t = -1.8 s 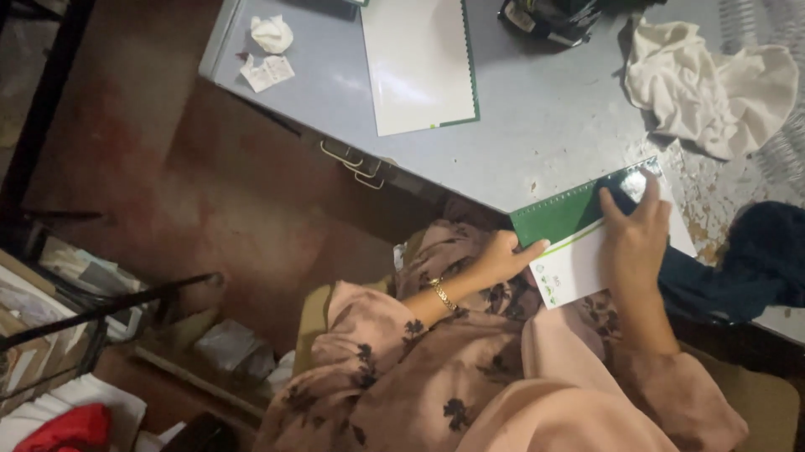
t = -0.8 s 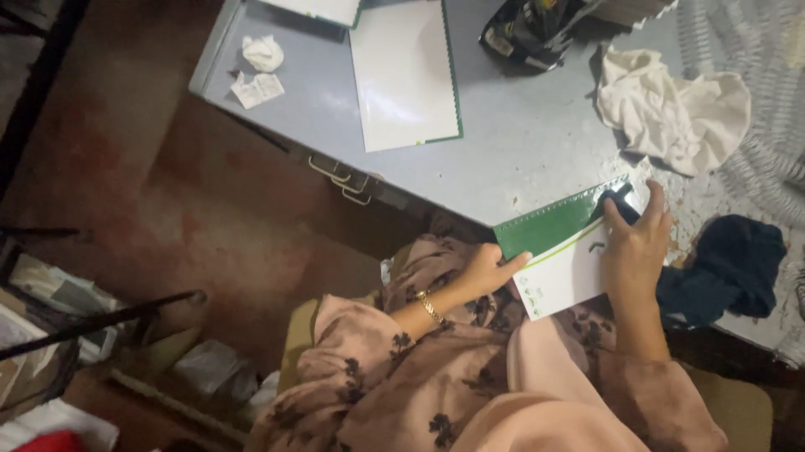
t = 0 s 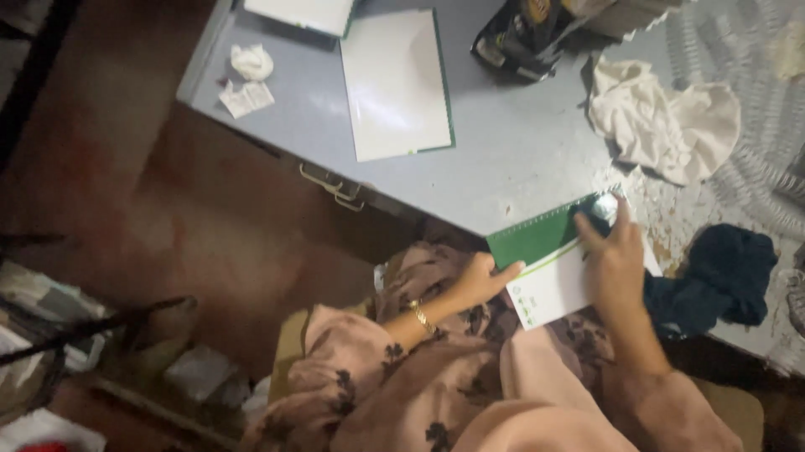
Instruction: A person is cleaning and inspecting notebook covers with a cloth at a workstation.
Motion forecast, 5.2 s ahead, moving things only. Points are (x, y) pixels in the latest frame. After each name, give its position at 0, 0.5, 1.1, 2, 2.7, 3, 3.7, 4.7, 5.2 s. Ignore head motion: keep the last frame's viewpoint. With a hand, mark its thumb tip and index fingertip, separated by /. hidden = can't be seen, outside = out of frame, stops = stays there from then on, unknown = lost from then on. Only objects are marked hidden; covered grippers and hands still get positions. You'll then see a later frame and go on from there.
dark blue cloth: (714, 281) (721, 276) (713, 282) (723, 274) (715, 282) (712, 285) (737, 287) (708, 292) (706, 291)
left hand: (521, 267)/(493, 279) (521, 264)/(489, 276) (519, 265)/(495, 282) (518, 264)/(493, 283) (521, 263)/(491, 277) (522, 263)/(488, 274) (521, 262)/(494, 280) (526, 284)/(507, 277) (524, 283)/(519, 276)
right hand: (605, 247)/(579, 214) (626, 237)/(610, 207) (581, 258)/(566, 244) (622, 216)/(611, 195) (593, 226)/(586, 204) (593, 251)/(579, 230) (654, 264)/(644, 249) (570, 260)/(546, 230) (591, 245)/(569, 212)

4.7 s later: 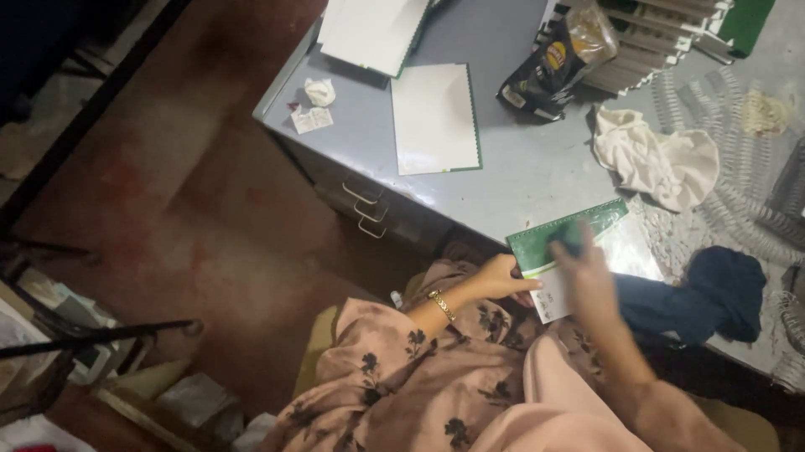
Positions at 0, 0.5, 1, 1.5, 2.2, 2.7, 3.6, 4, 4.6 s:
dark blue cloth: (702, 296) (701, 297) (702, 298) (684, 295) (693, 298) (706, 298) (778, 317) (744, 302) (744, 302)
white cloth: (654, 158) (654, 158) (654, 158) (654, 158) (654, 158) (654, 158) (654, 158) (654, 158) (680, 153)
left hand: (542, 288)/(524, 283) (540, 288)/(535, 284) (543, 292)/(536, 288) (530, 287)/(519, 285) (529, 291)/(529, 280) (538, 282)/(536, 280) (537, 269)/(530, 274) (535, 269)/(529, 275) (546, 271)/(531, 277)
right hand: (580, 270)/(558, 241) (597, 257)/(578, 228) (587, 260)/(573, 235) (528, 265)/(516, 245) (554, 292)/(544, 275) (582, 306)/(567, 288) outside (736, 224)/(720, 245) (763, 148)/(757, 153)

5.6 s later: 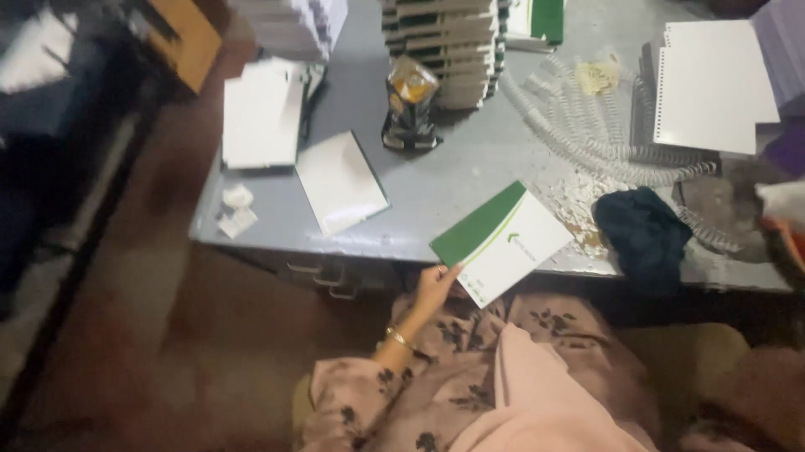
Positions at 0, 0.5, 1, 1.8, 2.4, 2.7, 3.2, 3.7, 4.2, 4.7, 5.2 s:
green and white notebook cover: (502, 244) (499, 238) (492, 246) (493, 239) (492, 243) (495, 243) (490, 241) (487, 235) (484, 236) (484, 237) (486, 230)
white cloth: hidden hidden hidden (498, 253) (518, 229) (543, 223) (521, 242) (509, 239) (550, 237) (522, 249) (496, 257)
left hand: (461, 265)/(452, 285) (461, 261)/(464, 270) (455, 267)/(458, 275) (460, 273)/(459, 288) (466, 272)/(470, 282) (465, 275)/(468, 287) (466, 276)/(466, 289) (459, 273)/(458, 287) (463, 272)/(454, 288) (462, 274)/(463, 288) (461, 278)/(466, 285)

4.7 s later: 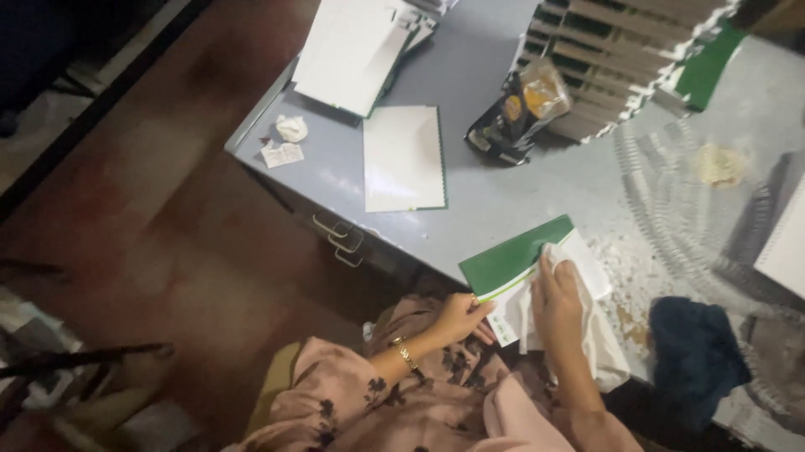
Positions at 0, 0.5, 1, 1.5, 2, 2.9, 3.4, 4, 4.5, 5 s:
green and white notebook cover: (535, 279) (536, 270) (538, 269) (545, 270) (538, 275) (537, 277) (532, 283) (525, 292) (524, 295) (520, 289)
white cloth: (579, 316) (542, 310) (539, 313) (540, 326) (537, 312) (536, 315) (515, 330) (579, 311) (635, 319) (569, 314)
left hand: (494, 306)/(488, 320) (489, 307)/(491, 315) (483, 312)/(481, 318) (495, 311)/(491, 315) (475, 295)/(471, 301) (459, 251)/(477, 295) (456, 255)/(469, 292) (487, 286)/(463, 302) (490, 299)/(482, 306) (491, 299)/(480, 306)
right hand: (535, 279)/(540, 256) (502, 291)/(490, 269) (496, 296)/(487, 268) (525, 307)/(511, 271) (506, 266)/(498, 255) (526, 282)/(519, 271) (479, 289)/(475, 282) (613, 276)/(626, 263) (681, 292)/(703, 278) (513, 281)/(513, 279)

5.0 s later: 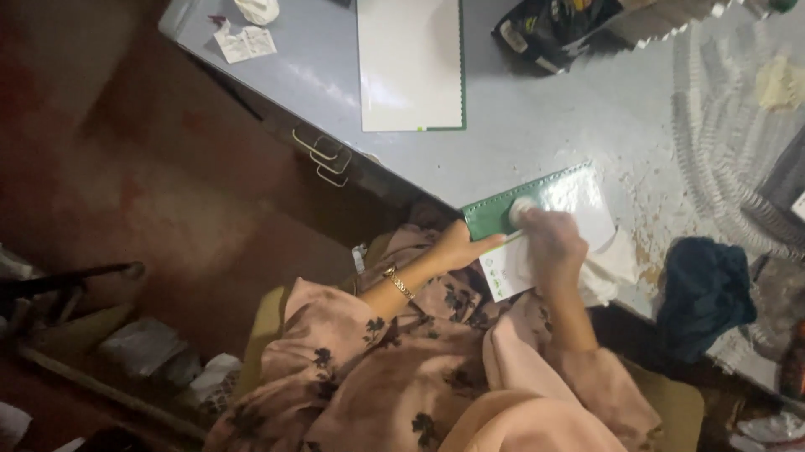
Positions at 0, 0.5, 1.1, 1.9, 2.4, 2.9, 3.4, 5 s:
green and white notebook cover: (540, 231) (542, 232) (540, 238) (547, 236) (547, 238) (547, 239) (553, 238) (553, 244)
white cloth: (591, 261) (588, 266) (629, 253) (628, 251) (626, 243) (627, 253) (630, 247) (570, 279)
right hand: (531, 220)/(531, 219) (526, 206)/(527, 215) (580, 177)/(586, 178) (597, 172)/(597, 174) (594, 179)/(595, 186) (592, 180)/(593, 181) (601, 172)/(604, 172) (572, 228)/(572, 215)

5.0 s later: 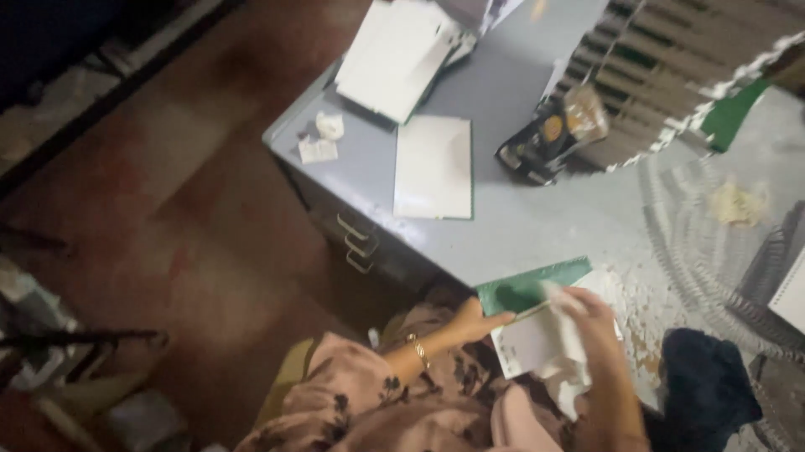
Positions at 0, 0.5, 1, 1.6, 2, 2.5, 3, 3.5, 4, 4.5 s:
white cloth: (566, 349) (616, 345) (677, 339) (627, 342) (632, 322) (611, 346) (609, 348) (619, 339) (617, 320) (628, 368)
left hand: (514, 316)/(506, 315) (515, 316)/(508, 305) (517, 318)/(491, 327) (517, 317)/(502, 319) (508, 321)/(494, 324) (508, 320)/(495, 327) (515, 315)/(500, 322) (512, 318)/(497, 326) (514, 316)/(500, 324) (506, 320)/(490, 332)

